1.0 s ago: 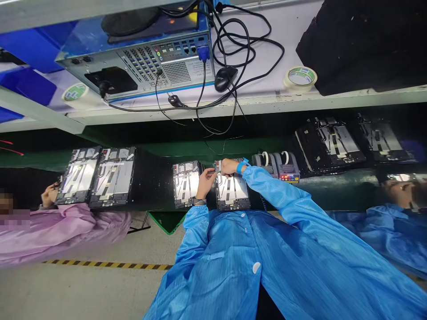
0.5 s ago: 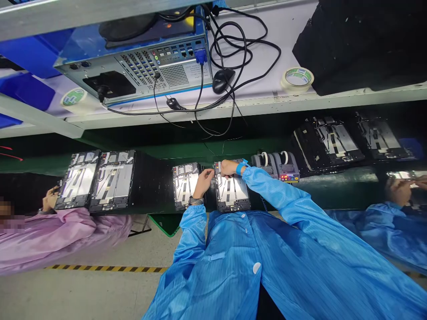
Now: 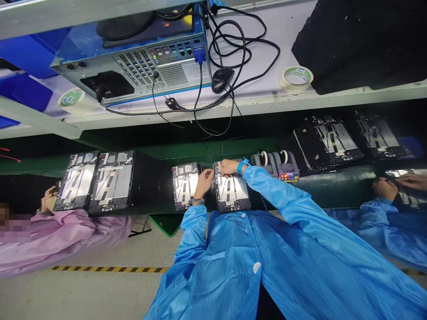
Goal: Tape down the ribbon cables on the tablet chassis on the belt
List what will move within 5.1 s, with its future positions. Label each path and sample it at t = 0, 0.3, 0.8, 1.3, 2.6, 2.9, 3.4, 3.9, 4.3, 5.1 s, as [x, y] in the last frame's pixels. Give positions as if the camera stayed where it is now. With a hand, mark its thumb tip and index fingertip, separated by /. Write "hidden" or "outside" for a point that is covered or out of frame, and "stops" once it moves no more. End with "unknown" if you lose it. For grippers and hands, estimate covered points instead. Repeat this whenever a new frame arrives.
tablet chassis with silver panel: [232, 188] [232, 188] [232, 188] [232, 188] [232, 188] [232, 188] [232, 188] [233, 185] [230, 186] [186, 186]
left hand: [214, 172]/[214, 171] [217, 175]/[214, 171] [217, 176]/[217, 172] [218, 177]/[215, 169] [237, 193]/[239, 181] [237, 193]/[238, 182] [234, 188]/[228, 176] [238, 185]/[233, 173] [224, 193]/[214, 182] [172, 191]/[170, 187]
right hand: [222, 177]/[225, 177] [223, 177]/[225, 178] [227, 177]/[228, 178] [231, 175]/[233, 178] [233, 175]/[233, 177] [232, 174]/[237, 174] [254, 177]/[254, 179] [246, 186]/[246, 178] [242, 191]/[243, 179] [200, 200]/[199, 191]

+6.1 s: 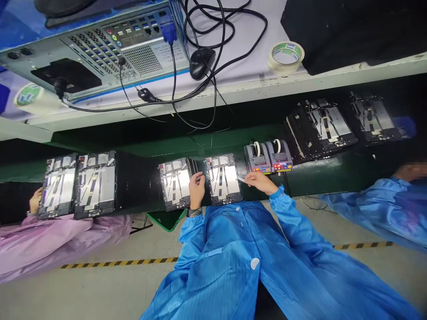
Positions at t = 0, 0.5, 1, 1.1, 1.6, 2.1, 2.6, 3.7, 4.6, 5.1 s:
small white tape strip: [241, 180] [211, 169] [209, 169] [209, 169] [209, 170] [214, 170] [220, 171] hidden hidden hidden
left hand: [203, 177]/[202, 173] [204, 173]/[204, 171] [207, 171]/[206, 170] [207, 171]/[205, 170] [208, 171]/[206, 169] [209, 172]/[206, 167] [232, 190]/[227, 177] [226, 183]/[220, 172] stops
right hand: [244, 181]/[245, 183] [215, 173]/[216, 172] [214, 173]/[218, 170] [214, 173]/[218, 170] [217, 171]/[216, 169] [219, 172]/[220, 170] [224, 170]/[225, 170] [249, 173]/[252, 179] [280, 172]/[280, 176] [283, 177]/[284, 178]

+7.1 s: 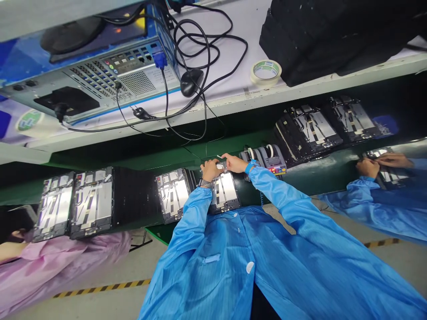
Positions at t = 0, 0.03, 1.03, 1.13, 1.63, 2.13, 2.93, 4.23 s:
small white tape strip: [219, 156] [219, 156] [230, 148] [227, 150] [202, 167] [201, 166] [198, 166] [206, 178]
left hand: [225, 168]/[219, 162] [225, 168]/[219, 162] [227, 171]/[220, 163] [225, 173]/[219, 162] [197, 179]/[195, 173] [207, 180]/[203, 174] [206, 176]/[203, 174] [205, 176]/[203, 170]
right hand: [228, 169]/[221, 158] [228, 169]/[220, 158] [228, 161]/[231, 150] [227, 162]/[228, 153] [210, 174]/[203, 167] [209, 176]/[203, 168] [208, 172]/[201, 166] [210, 176]/[207, 177]

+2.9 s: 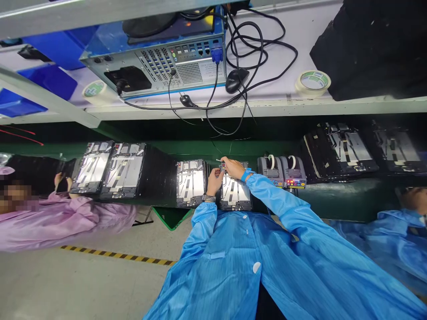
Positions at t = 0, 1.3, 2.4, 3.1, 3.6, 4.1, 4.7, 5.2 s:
tablet chassis with silver panel: [235, 187] [235, 187] [235, 187] [235, 187] [229, 189] [191, 182] stops
small white tape strip: [218, 161] [224, 173] [227, 172] hidden hidden hidden hidden hidden
small white tape strip: hidden [270, 193] [270, 193] [270, 193] [270, 193] [270, 193] [271, 193] [245, 188]
left hand: [223, 172]/[221, 170] [223, 172]/[222, 165] [223, 172]/[226, 168] [225, 171]/[223, 165] [217, 196]/[208, 187] [179, 186]/[177, 183] [221, 180]/[217, 175] [220, 182]/[219, 180]
right hand: [227, 168]/[221, 162] [229, 172]/[226, 173] [230, 175]/[226, 173] [259, 183]/[255, 179] [238, 201]/[238, 190] [211, 200]/[210, 196] [272, 187]/[271, 191] [247, 189]/[250, 192]

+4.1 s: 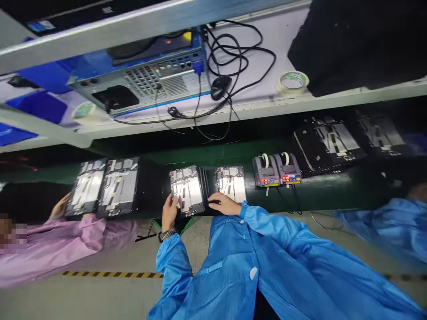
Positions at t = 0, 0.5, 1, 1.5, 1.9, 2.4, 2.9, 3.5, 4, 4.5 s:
small white tape strip: [268, 191] [268, 190] [242, 189] [220, 178] [220, 179] [220, 179] [224, 180] [227, 179] [230, 180] hidden
left hand: [176, 196]/[174, 193] [217, 184]/[213, 179] [217, 187]/[216, 184] [215, 181]/[216, 180] [218, 180]/[218, 180] [217, 180]/[218, 180] [220, 181]/[218, 183] [219, 180]/[217, 180] [237, 197]/[234, 186] [234, 192]/[229, 182]
right hand: [209, 206]/[208, 202] [269, 185]/[268, 189] [243, 190]/[247, 193] [219, 180]/[223, 181] [219, 180]/[223, 181] [218, 180]/[224, 181] [226, 184]/[227, 183] [234, 180]/[234, 181] [235, 180]/[235, 181] [241, 181]/[246, 182]

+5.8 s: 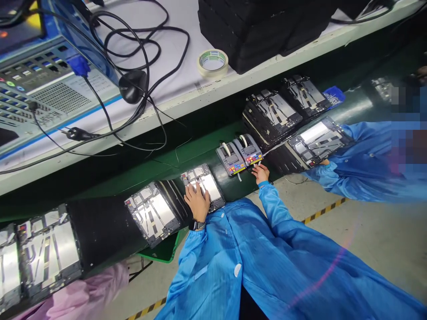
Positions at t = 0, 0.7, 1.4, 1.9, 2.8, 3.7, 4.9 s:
small white tape strip: [260, 164] [237, 170] [196, 153] [197, 163] [206, 150] [181, 176] [190, 183]
left hand: [207, 192]/[198, 183] [207, 180]/[199, 172] [205, 171]/[199, 165] [205, 173]/[200, 166] [207, 173]/[199, 166] [188, 186]/[184, 183] [187, 181]/[183, 179]
right hand: [256, 164]/[259, 165] [238, 173]/[243, 166] [208, 167]/[198, 153] [207, 171]/[198, 163] [207, 162]/[207, 151] [193, 180]/[182, 175] [191, 185]/[188, 180]

